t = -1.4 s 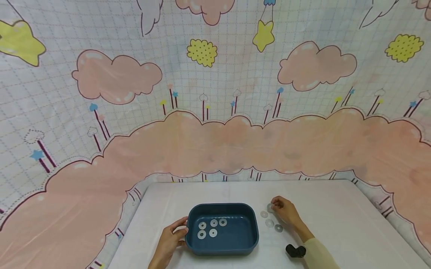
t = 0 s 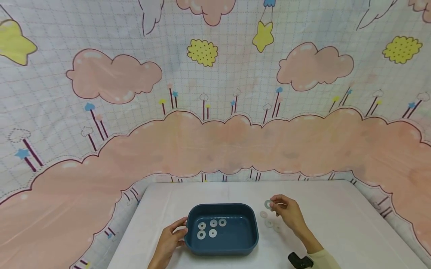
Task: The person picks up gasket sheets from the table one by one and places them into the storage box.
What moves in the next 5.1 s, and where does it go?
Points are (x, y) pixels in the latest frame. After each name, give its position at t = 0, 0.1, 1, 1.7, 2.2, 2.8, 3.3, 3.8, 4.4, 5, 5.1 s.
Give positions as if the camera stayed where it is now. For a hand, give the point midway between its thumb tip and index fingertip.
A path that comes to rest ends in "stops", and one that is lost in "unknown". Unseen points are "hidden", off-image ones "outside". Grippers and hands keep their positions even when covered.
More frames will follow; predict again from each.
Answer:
silver metal washer: (269, 204) (268, 204) (246, 207) (231, 213) (226, 218) (223, 224) (223, 227) (223, 231) stops
right hand: (266, 202) (265, 202) (242, 204) (228, 210) (223, 214) (220, 220) (220, 225) (221, 228) (222, 225) (227, 216) (230, 215)

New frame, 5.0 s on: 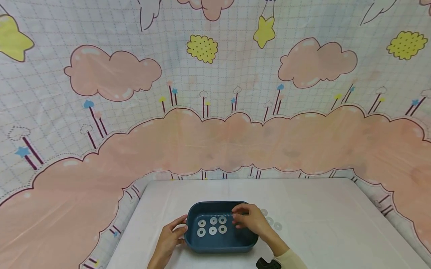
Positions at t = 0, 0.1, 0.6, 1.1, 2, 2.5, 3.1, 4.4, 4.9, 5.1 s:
right hand: (227, 214) (230, 213) (249, 211) (265, 210) (274, 218) (275, 222) (273, 225) (278, 225) (277, 220) (276, 218)

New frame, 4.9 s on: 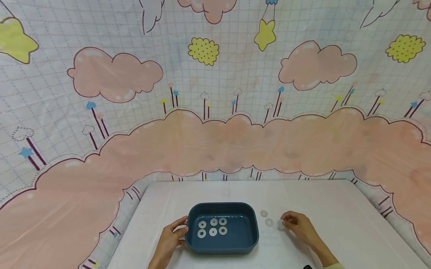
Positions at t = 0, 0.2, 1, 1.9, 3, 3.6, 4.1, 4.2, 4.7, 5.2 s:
silver metal washer: (281, 224) (281, 222) (272, 214) (259, 210) (234, 214) (220, 222) (214, 227) (213, 229) (206, 234) (206, 239)
right hand: (277, 221) (276, 219) (269, 212) (256, 208) (230, 212) (217, 219) (210, 225) (210, 226) (203, 231) (204, 236)

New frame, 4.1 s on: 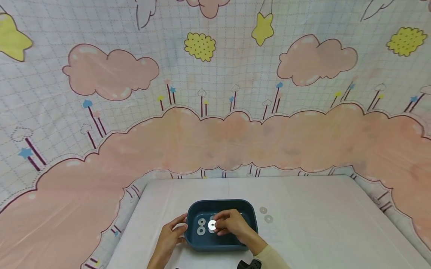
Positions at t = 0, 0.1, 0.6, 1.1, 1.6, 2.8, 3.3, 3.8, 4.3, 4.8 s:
silver metal washer: (213, 225) (212, 226) (205, 231) (205, 236) (205, 239) stops
right hand: (209, 222) (209, 223) (202, 229) (203, 234) (204, 236) (214, 216) (232, 206) (252, 204) (264, 203) (265, 207)

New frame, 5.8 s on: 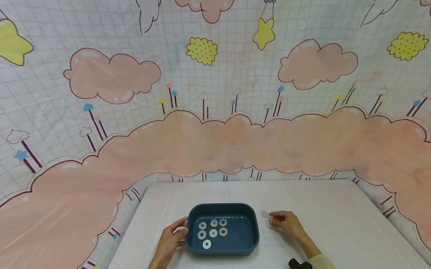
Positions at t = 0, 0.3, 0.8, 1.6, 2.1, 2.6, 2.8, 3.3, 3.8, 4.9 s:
silver metal washer: (270, 223) (270, 223) (270, 223) (271, 223) (272, 219) (271, 214) (269, 211) (262, 206) (252, 208) (229, 222)
right hand: (265, 219) (266, 221) (266, 223) (268, 222) (270, 216) (268, 210) (266, 208) (260, 202) (249, 204) (225, 218)

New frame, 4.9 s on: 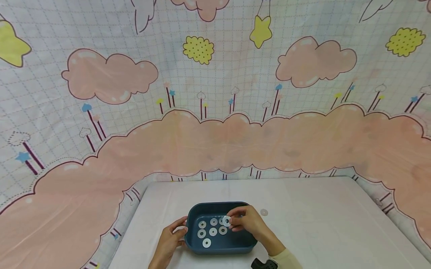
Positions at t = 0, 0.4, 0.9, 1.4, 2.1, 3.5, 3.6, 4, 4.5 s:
silver metal washer: (227, 221) (223, 227) (220, 234) (220, 238) stops
right hand: (223, 217) (219, 223) (217, 230) (217, 236) (219, 234) (247, 212) (249, 212) (258, 209) (263, 206)

